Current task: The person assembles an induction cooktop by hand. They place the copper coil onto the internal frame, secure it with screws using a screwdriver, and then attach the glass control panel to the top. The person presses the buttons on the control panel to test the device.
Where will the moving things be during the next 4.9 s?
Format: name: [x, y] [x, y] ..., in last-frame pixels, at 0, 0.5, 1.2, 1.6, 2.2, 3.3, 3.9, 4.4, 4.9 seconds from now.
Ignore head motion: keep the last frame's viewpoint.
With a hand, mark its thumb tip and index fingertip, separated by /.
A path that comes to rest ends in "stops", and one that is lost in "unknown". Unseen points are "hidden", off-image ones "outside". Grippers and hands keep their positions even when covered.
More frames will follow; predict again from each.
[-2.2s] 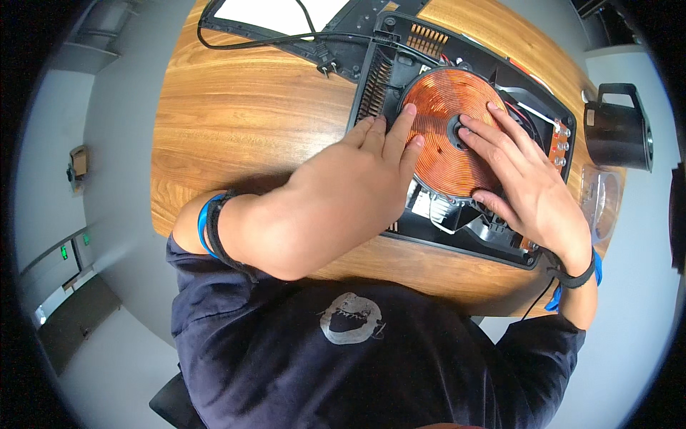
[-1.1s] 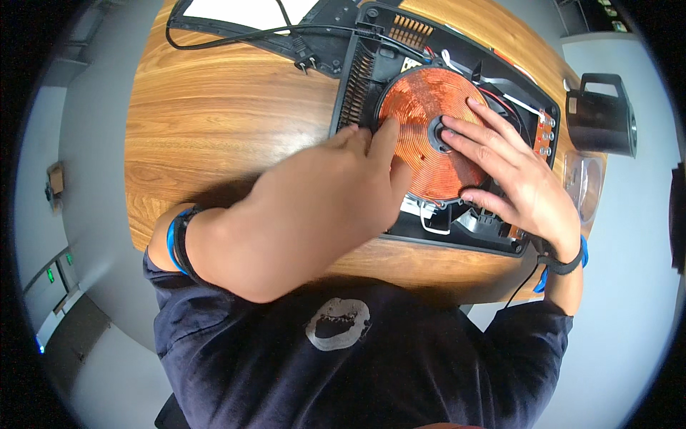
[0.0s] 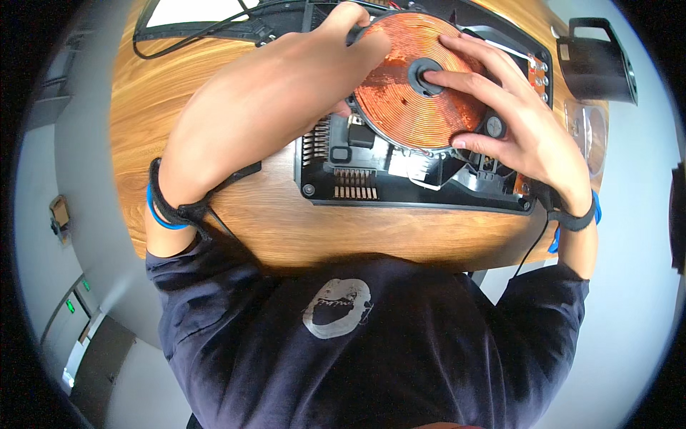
round copper induction coil: [422, 78] [439, 81] [422, 83] [419, 82] [421, 81] [425, 79] [417, 83] [413, 85] [414, 91]
left hand: [332, 87]/[362, 45] [357, 80]/[379, 27] [353, 44]/[372, 21] [352, 49]/[360, 24] [351, 45]/[351, 30] [354, 41]/[350, 31] [346, 43]/[352, 28] [328, 64]/[357, 26] [344, 153]/[391, 124]
right hand: [464, 136]/[432, 74] [470, 155]/[452, 81] [458, 164]/[434, 88] [482, 129]/[437, 80] [483, 123]/[439, 75] [468, 112]/[437, 72] [457, 116]/[430, 76] [451, 117]/[428, 78] [445, 127]/[426, 82]

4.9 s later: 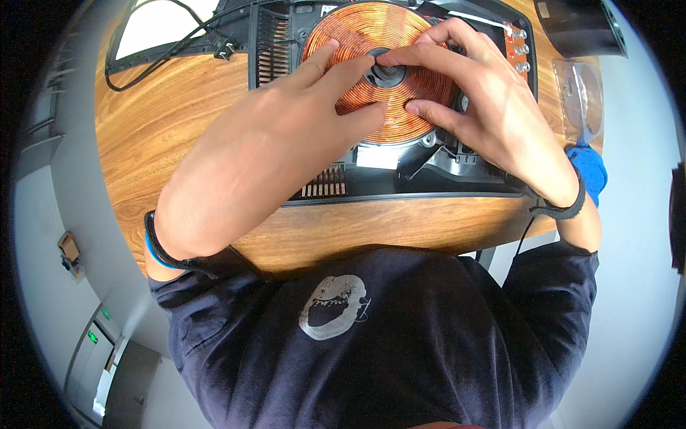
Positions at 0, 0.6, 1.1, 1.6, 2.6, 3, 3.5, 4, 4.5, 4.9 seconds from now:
round copper induction coil: [381, 71] [386, 70] [385, 69] [395, 67] stops
left hand: [319, 146]/[362, 109] [343, 146]/[370, 107] [343, 144]/[364, 111] [330, 147]/[347, 115] [318, 159]/[335, 124] [323, 152]/[345, 114] [321, 152]/[345, 114] [320, 153]/[345, 111] stops
right hand: [421, 103]/[390, 59] [433, 106]/[399, 48] [517, 102]/[514, 58] [573, 92]/[573, 77] [545, 103]/[542, 91] [555, 112]/[555, 104] [552, 119]/[558, 110] [543, 133]/[548, 123] [566, 126]/[569, 121] [564, 126]/[569, 119]

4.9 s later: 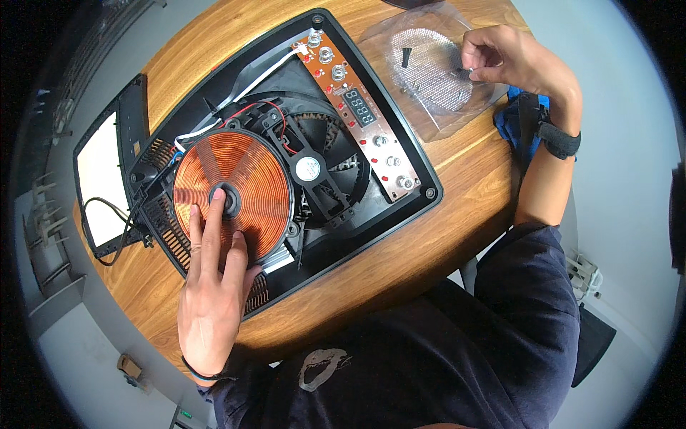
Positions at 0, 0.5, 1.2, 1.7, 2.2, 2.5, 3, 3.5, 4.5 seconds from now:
small metal screw: hidden hidden hidden hidden hidden [418, 53] [392, 89] hidden hidden
left hand: [245, 274]/[234, 239] [244, 275]/[234, 241] [244, 275]/[228, 247] [242, 274]/[225, 247] [245, 277]/[227, 247] [249, 270]/[231, 242] [252, 253]/[233, 233] [242, 251]/[226, 225] [229, 245]/[223, 239]
right hand: [473, 75]/[474, 63] [470, 80]/[467, 68] [451, 84]/[451, 74] [435, 78]/[427, 63] [425, 76]/[425, 68] [426, 58]/[419, 45] [398, 93]/[403, 78] [265, 233]/[241, 232] [428, 101]/[408, 77]

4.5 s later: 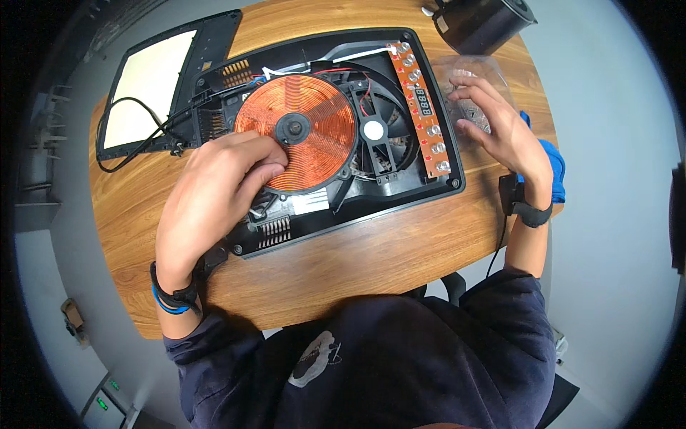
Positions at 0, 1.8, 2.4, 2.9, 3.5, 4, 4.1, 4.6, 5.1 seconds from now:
red and white handled screwdriver: hidden [355, 37] [354, 35] [423, 47] [440, 34] [393, 115] [391, 118] [388, 124] [391, 128]
left hand: [278, 167]/[273, 161] [255, 170]/[251, 163] [238, 175]/[229, 171] [238, 174]/[226, 169] [242, 191]/[238, 180] [251, 179]/[255, 168] [250, 183]/[256, 171] [242, 199]/[257, 179] [222, 182]/[229, 164]
right hand: [463, 122]/[455, 100] [363, 38]/[354, 27] [371, 38]/[358, 30] [418, 60]/[434, 53] [436, 50]/[450, 39] [401, 130]/[409, 104] [401, 135]/[408, 109] [405, 138]/[408, 118] [407, 141]/[411, 121]

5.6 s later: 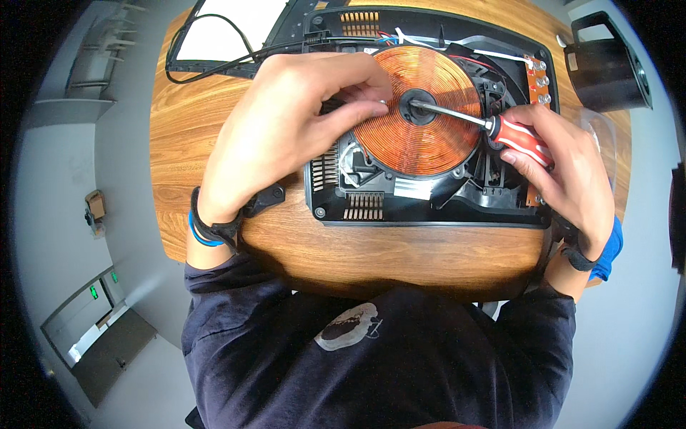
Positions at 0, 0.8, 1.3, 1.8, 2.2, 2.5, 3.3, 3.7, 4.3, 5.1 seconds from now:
red and white handled screwdriver: [499, 130] [498, 134] [500, 134] [499, 134] [497, 135] [494, 134] [514, 110] [471, 74] [452, 57] [449, 50]
small metal screw: [383, 102] [405, 110] [407, 109] [407, 110] [407, 114] [405, 113] [428, 81] [381, 72] [367, 67] [363, 60]
left hand: [381, 107]/[373, 91] [386, 114]/[387, 100] [386, 113]/[389, 101] [392, 113]/[392, 99] [392, 116]/[394, 101] [391, 116]/[393, 102] [355, 174]/[387, 118] [362, 155]/[380, 117] [358, 149]/[373, 116] [376, 154]/[369, 91]
right hand: [506, 158]/[511, 119] [507, 161]/[510, 123] [507, 163]/[511, 122] [508, 163]/[513, 123] [508, 164]/[513, 124] [504, 164]/[508, 122] [527, 133]/[527, 102] [500, 95]/[497, 63] [487, 73]/[475, 41] [484, 66]/[476, 37]

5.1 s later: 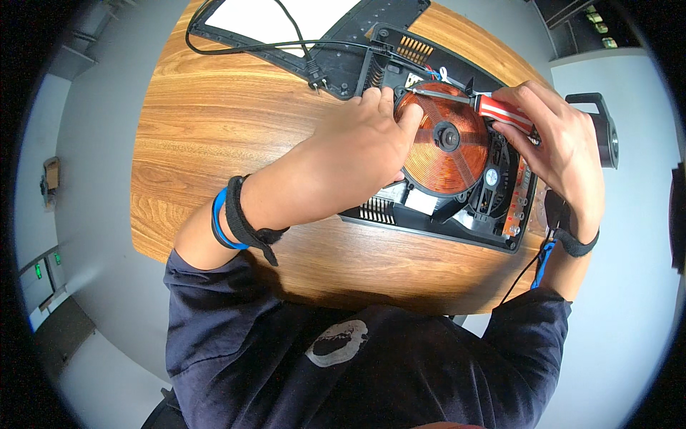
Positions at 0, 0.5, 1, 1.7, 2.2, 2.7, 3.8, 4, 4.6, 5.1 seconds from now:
red and white handled screwdriver: [482, 105] [493, 101] [521, 139] [542, 150] [539, 147] [532, 145] [492, 119] [473, 105] [463, 93] [453, 86]
small metal screw: [409, 90] [423, 79] [459, 104] [495, 112] [488, 110] [481, 109] [419, 99] [399, 94] [394, 96] [390, 96]
left hand: [393, 173]/[405, 117] [389, 176]/[410, 118] [390, 200]/[460, 162] [389, 184]/[467, 149] [387, 194]/[462, 150] [382, 190]/[456, 147] [392, 178]/[430, 151] [397, 176]/[433, 150] [398, 173]/[431, 144] [408, 169]/[424, 145]
right hand: [503, 123]/[505, 102] [512, 122]/[514, 96] [531, 162]/[538, 136] [547, 169]/[560, 153] [548, 172]/[557, 154] [544, 168]/[551, 148] [509, 137]/[513, 113] [494, 120]/[496, 98] [493, 106]/[484, 78] [490, 96]/[474, 68]

